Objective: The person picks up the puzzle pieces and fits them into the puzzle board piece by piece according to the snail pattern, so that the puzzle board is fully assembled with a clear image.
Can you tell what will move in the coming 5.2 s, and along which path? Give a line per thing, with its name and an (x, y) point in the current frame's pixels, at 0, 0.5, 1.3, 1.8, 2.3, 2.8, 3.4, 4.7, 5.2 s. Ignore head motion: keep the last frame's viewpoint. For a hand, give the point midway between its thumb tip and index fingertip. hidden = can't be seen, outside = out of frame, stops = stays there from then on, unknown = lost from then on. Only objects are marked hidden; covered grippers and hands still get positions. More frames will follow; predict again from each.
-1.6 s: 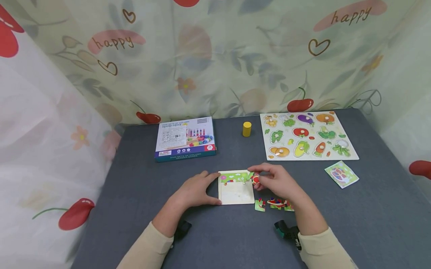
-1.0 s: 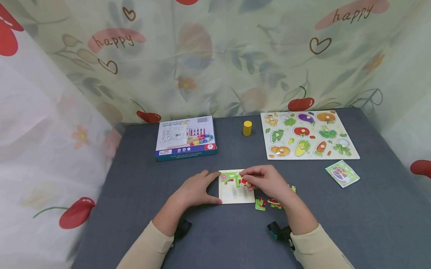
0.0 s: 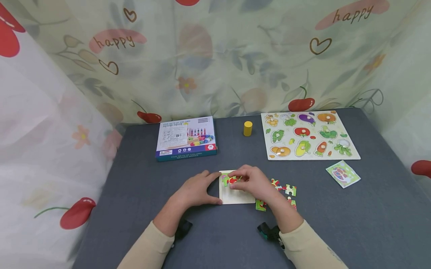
right hand: (229, 180) (225, 184) (226, 185) (226, 186) (229, 181) (240, 172) (262, 167) (276, 183) (275, 176)

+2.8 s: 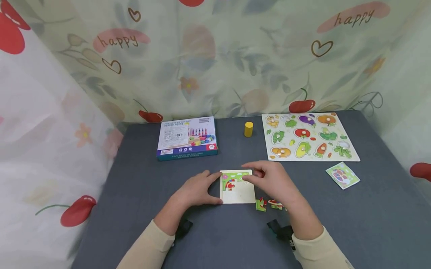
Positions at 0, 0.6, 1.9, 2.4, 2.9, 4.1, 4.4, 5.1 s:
red center puzzle piece: (276, 185) (276, 185) (276, 185) (275, 178) (271, 172) (238, 182) (237, 184) (237, 186)
right hand: (241, 172) (263, 167) (276, 184) (275, 177) (272, 172) (240, 181) (239, 183) (239, 184)

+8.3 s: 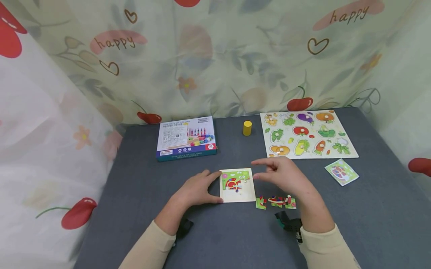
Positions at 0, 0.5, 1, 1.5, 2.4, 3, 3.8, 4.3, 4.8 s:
green puzzle piece with red tab: hidden (289, 188) (289, 188) (290, 188) (291, 181) (282, 171) (254, 175) (246, 182) (246, 183)
right hand: (251, 169) (268, 168) (287, 173) (291, 187) (292, 181) (284, 171) (257, 174) (249, 179) (248, 181)

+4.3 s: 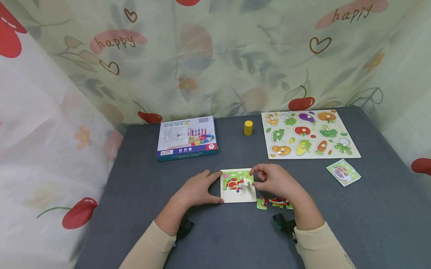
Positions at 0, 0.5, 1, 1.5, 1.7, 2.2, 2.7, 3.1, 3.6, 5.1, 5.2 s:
right hand: (250, 179) (249, 182) (243, 182) (243, 182) (243, 182) (246, 177) (256, 176) (261, 183) (264, 198) (263, 196) (262, 193)

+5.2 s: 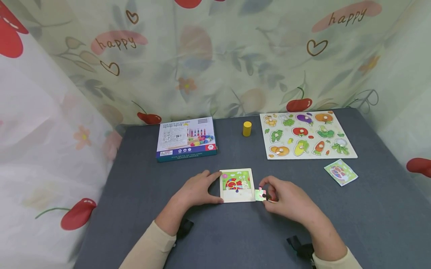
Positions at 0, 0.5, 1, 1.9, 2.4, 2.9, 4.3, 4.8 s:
green corner puzzle piece: (260, 195) (252, 185) (240, 182) (229, 191) stops
right hand: (261, 193) (253, 184) (241, 181) (229, 188) (228, 190) (228, 191) (230, 189) (241, 185)

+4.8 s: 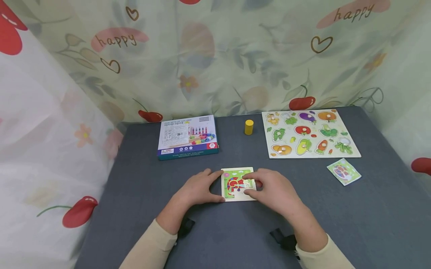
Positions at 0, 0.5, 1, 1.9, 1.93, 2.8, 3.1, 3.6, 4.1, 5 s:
red, blue and white striped puzzle piece: hidden (278, 201) (278, 201) (278, 199) (278, 198) (281, 181) (274, 179) (257, 176) (243, 184) (238, 191)
right hand: (243, 184) (263, 182) (277, 190) (279, 199) (279, 198) (282, 183) (277, 179) (259, 176) (246, 182) (241, 189)

